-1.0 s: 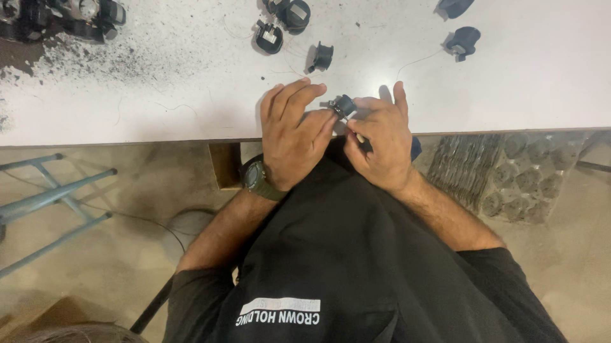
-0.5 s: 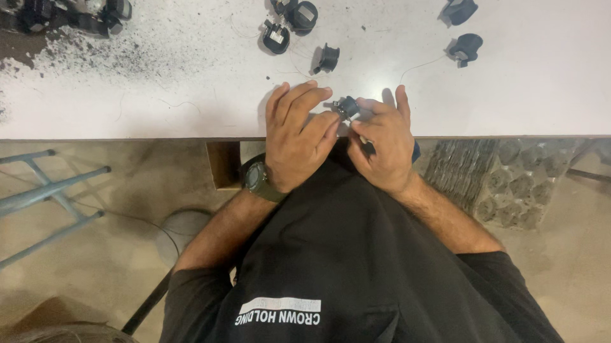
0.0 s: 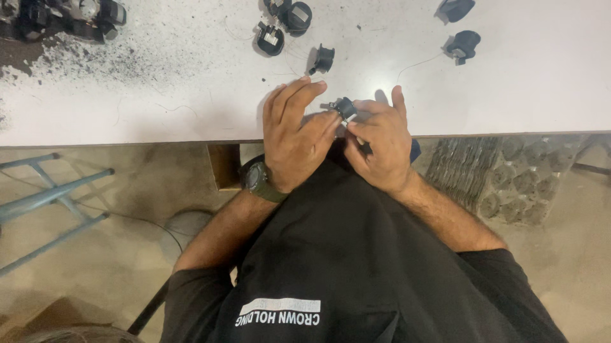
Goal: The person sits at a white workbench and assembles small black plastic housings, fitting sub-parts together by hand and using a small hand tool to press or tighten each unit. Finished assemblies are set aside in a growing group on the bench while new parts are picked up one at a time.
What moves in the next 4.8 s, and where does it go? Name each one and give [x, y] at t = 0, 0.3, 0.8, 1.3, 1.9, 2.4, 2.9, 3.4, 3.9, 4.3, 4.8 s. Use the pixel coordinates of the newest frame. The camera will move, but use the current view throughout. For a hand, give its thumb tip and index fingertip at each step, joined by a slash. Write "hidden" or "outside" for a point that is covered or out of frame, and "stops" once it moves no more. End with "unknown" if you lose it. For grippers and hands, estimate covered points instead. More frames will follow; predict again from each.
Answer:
small black plastic housing: [344, 109] [342, 108] [339, 111] [343, 110] [343, 111] [339, 115] [347, 112] [348, 111] [437, 42] stops
small black plastic housing: [323, 59] [323, 59] [323, 59] [323, 59] [323, 59] [323, 59] [323, 59] [323, 59] [328, 77] [332, 90] [337, 107]
small blue-handled blade tool: [363, 144] [363, 148] [361, 149] [374, 92] [360, 97] [360, 97] [366, 122] [372, 146] [402, 107] [364, 86] [362, 89]
left hand: [336, 118]/[331, 116] [330, 120]/[328, 116] [327, 121]/[329, 115] [324, 121]/[320, 96] [322, 122]/[326, 116] [321, 118]/[318, 115] [332, 119]/[324, 116] [338, 122]/[331, 118] [342, 64]/[328, 39] [348, 74]/[332, 71] [325, 107]/[333, 67]
right hand: [351, 133]/[354, 128] [351, 134]/[353, 131] [351, 127]/[346, 128] [352, 127]/[356, 102] [338, 125]/[348, 103] [342, 130]/[345, 106] [360, 127]/[362, 116] [358, 129]/[358, 124] [406, 104]/[399, 94] [343, 121]/[348, 89] [347, 123]/[349, 98]

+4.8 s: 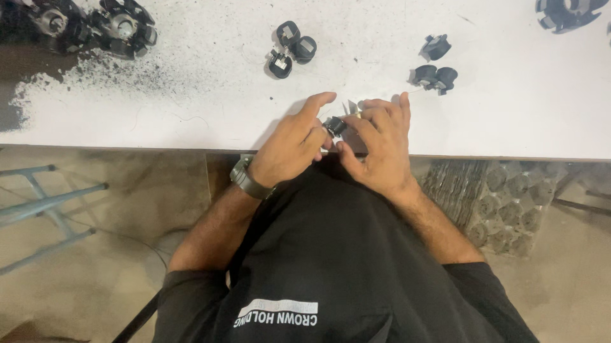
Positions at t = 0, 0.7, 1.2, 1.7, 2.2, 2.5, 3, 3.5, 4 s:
small blue-handled blade tool: [357, 113] [354, 119] [349, 157] [348, 157] [346, 157] [346, 156] [345, 157] [348, 163] [350, 159]
left hand: [324, 126]/[332, 93] [320, 141]/[319, 134] [316, 142]/[314, 133] [316, 143]/[315, 134] [314, 143]/[314, 135] [316, 141]/[314, 141] [318, 139]/[316, 134] stops
right hand: [343, 143]/[346, 120] [337, 142]/[346, 127] [339, 147]/[341, 141] stops

